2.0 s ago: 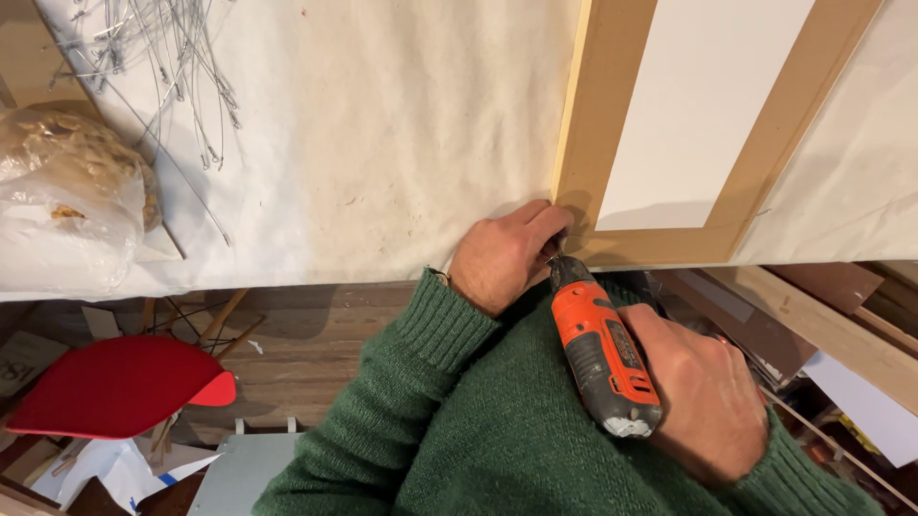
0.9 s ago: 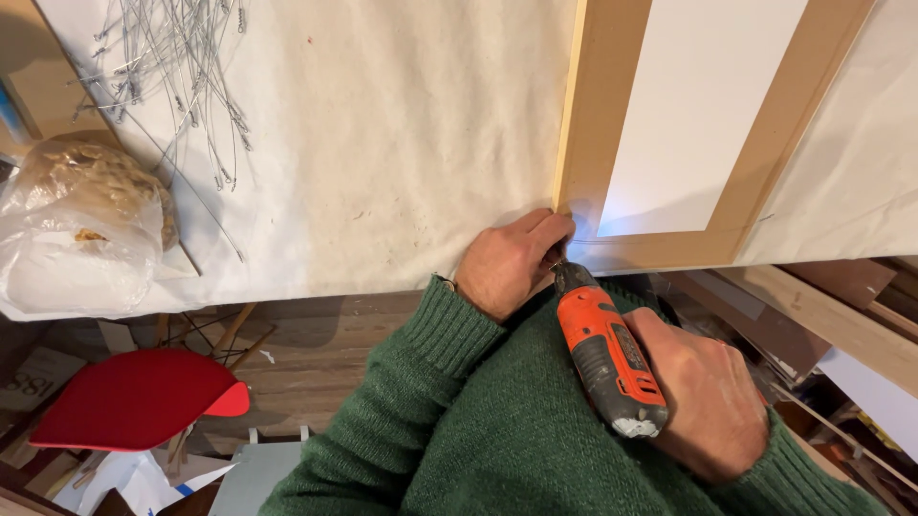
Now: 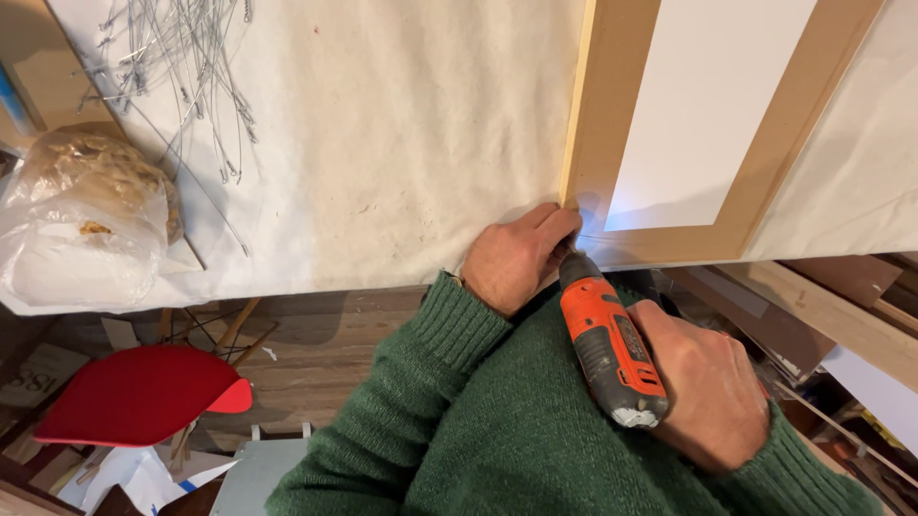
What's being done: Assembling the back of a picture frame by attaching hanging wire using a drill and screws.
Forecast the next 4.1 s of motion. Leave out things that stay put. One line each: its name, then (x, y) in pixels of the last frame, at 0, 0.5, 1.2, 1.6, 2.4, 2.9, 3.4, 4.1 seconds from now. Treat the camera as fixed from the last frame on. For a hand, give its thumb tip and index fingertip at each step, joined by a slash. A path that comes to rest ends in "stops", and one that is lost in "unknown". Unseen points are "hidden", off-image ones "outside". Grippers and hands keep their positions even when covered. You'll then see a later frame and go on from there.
orange and black cordless drill: (611, 345) (615, 346) (667, 386) (736, 380) (845, 415) (860, 404) (878, 411) (847, 412)
thin metal hanging wire: (663, 204) (678, 221) (682, 259) (685, 281) stops
left hand: (566, 248)/(570, 234) (566, 256)/(574, 223) (570, 253)/(572, 212) (561, 240)/(531, 221) (797, 346)/(782, 329) (795, 353)/(779, 340) (798, 323)/(794, 329) (778, 292)/(780, 298)
right hand: (619, 356)/(633, 331) (622, 355)/(638, 329) (674, 389)/(665, 338) (736, 397)/(741, 347) (826, 396)/(855, 354) (842, 388)/(875, 351) (854, 389)/(888, 363) (829, 394)/(855, 356)

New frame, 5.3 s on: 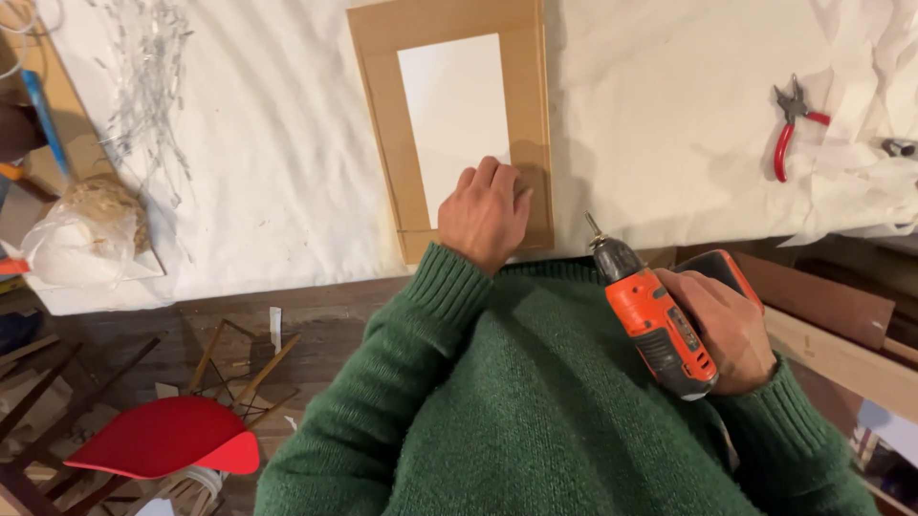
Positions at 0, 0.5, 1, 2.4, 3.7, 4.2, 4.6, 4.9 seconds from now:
orange and black cordless drill: (664, 325) (645, 328) (602, 311) (559, 298) (578, 300) (570, 295) stops
left hand: (527, 191)/(513, 184) (532, 220)/(528, 215) (527, 222)/(525, 215) (526, 219)/(522, 211) (525, 218)/(522, 204) stops
right hand: (657, 318)/(652, 274) (643, 334)/(639, 289) (603, 325)/(603, 279) (570, 325)/(576, 279) (582, 333)/(583, 285) (574, 325)/(578, 279) stops

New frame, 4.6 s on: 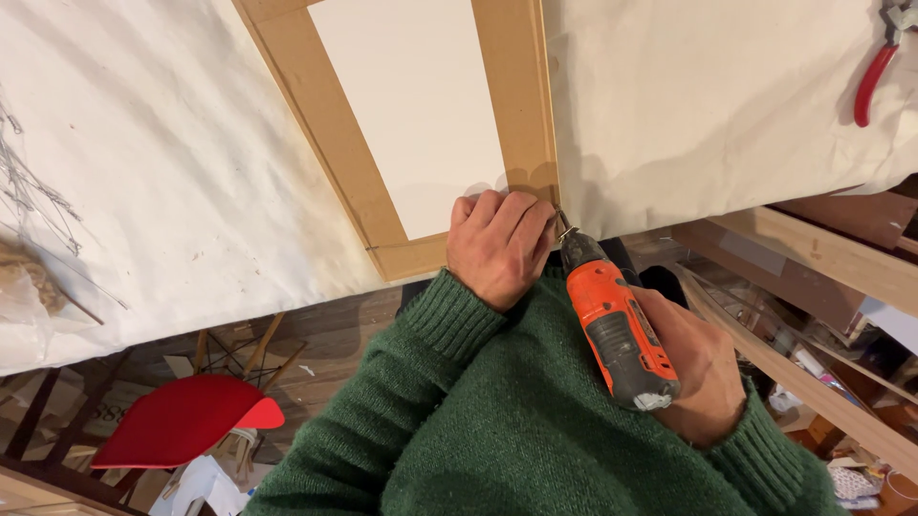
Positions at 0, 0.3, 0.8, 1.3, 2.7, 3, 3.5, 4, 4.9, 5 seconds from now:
orange and black cordless drill: (618, 324) (618, 321) (619, 320) (633, 318) (630, 318) (632, 319) (718, 280) (817, 91) stops
thin metal hanging wire: (430, 241) (431, 240) (434, 239) (436, 238) (439, 241) (439, 242) (516, 262) stops
left hand: (548, 220)/(547, 207) (549, 218)/(546, 207) (552, 217)/(547, 207) (554, 219)/(551, 206) (550, 223)/(548, 215) (550, 223)/(548, 216) (534, 238)/(530, 228) (430, 308)/(414, 269) (435, 313)/(420, 282) (435, 313)/(421, 282)
right hand: (619, 349)/(619, 293) (622, 346)/(620, 294) (623, 342)/(623, 303) (630, 344)/(634, 306) (633, 337)/(636, 300) (630, 341)/(635, 299) (713, 307)/(723, 246) (712, 237)/(704, 186) (529, 309)/(505, 272) (592, 284)/(581, 258)

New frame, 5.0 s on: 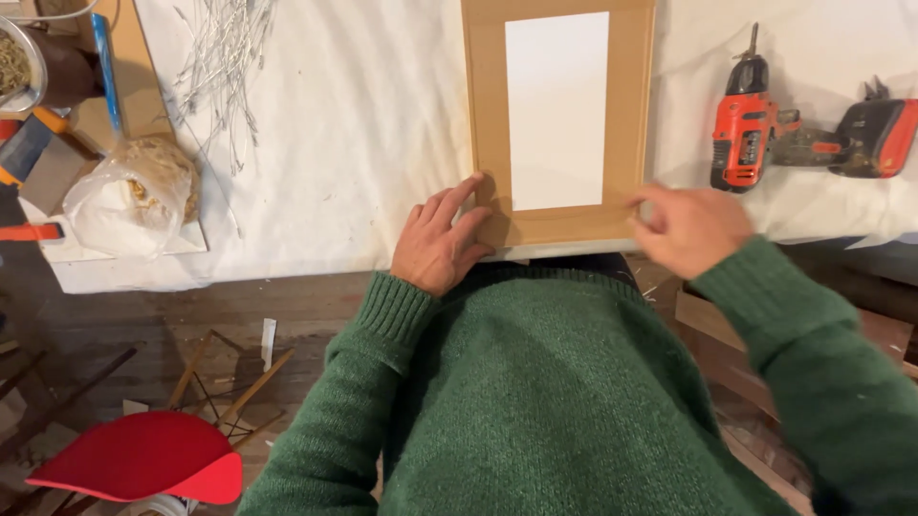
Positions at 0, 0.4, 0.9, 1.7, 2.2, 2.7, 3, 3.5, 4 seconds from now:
picture frame with brown taped back: (556, 113) (556, 113) (556, 113) (566, 114) (559, 112) (559, 100) (549, 91) (547, 48) outside
thin metal hanging wire: (563, 212) (563, 212) (563, 212) (563, 212) (559, 204) (554, 198) (557, 188) (640, 93) outside
left hand: (486, 252)/(485, 211) (486, 247)/(485, 207) (488, 249)/(488, 212) (500, 229)/(470, 187) (479, 214)/(471, 175) (484, 224)/(474, 172) (482, 213)/(471, 172) (557, 192)/(564, 169) outside
right hand: (627, 231)/(618, 210) (639, 231)/(636, 197) (641, 231)/(630, 204) (643, 215)/(660, 175) (641, 213)/(646, 169) (630, 214)/(631, 177) (635, 193)/(635, 157) (714, 18)/outside outside

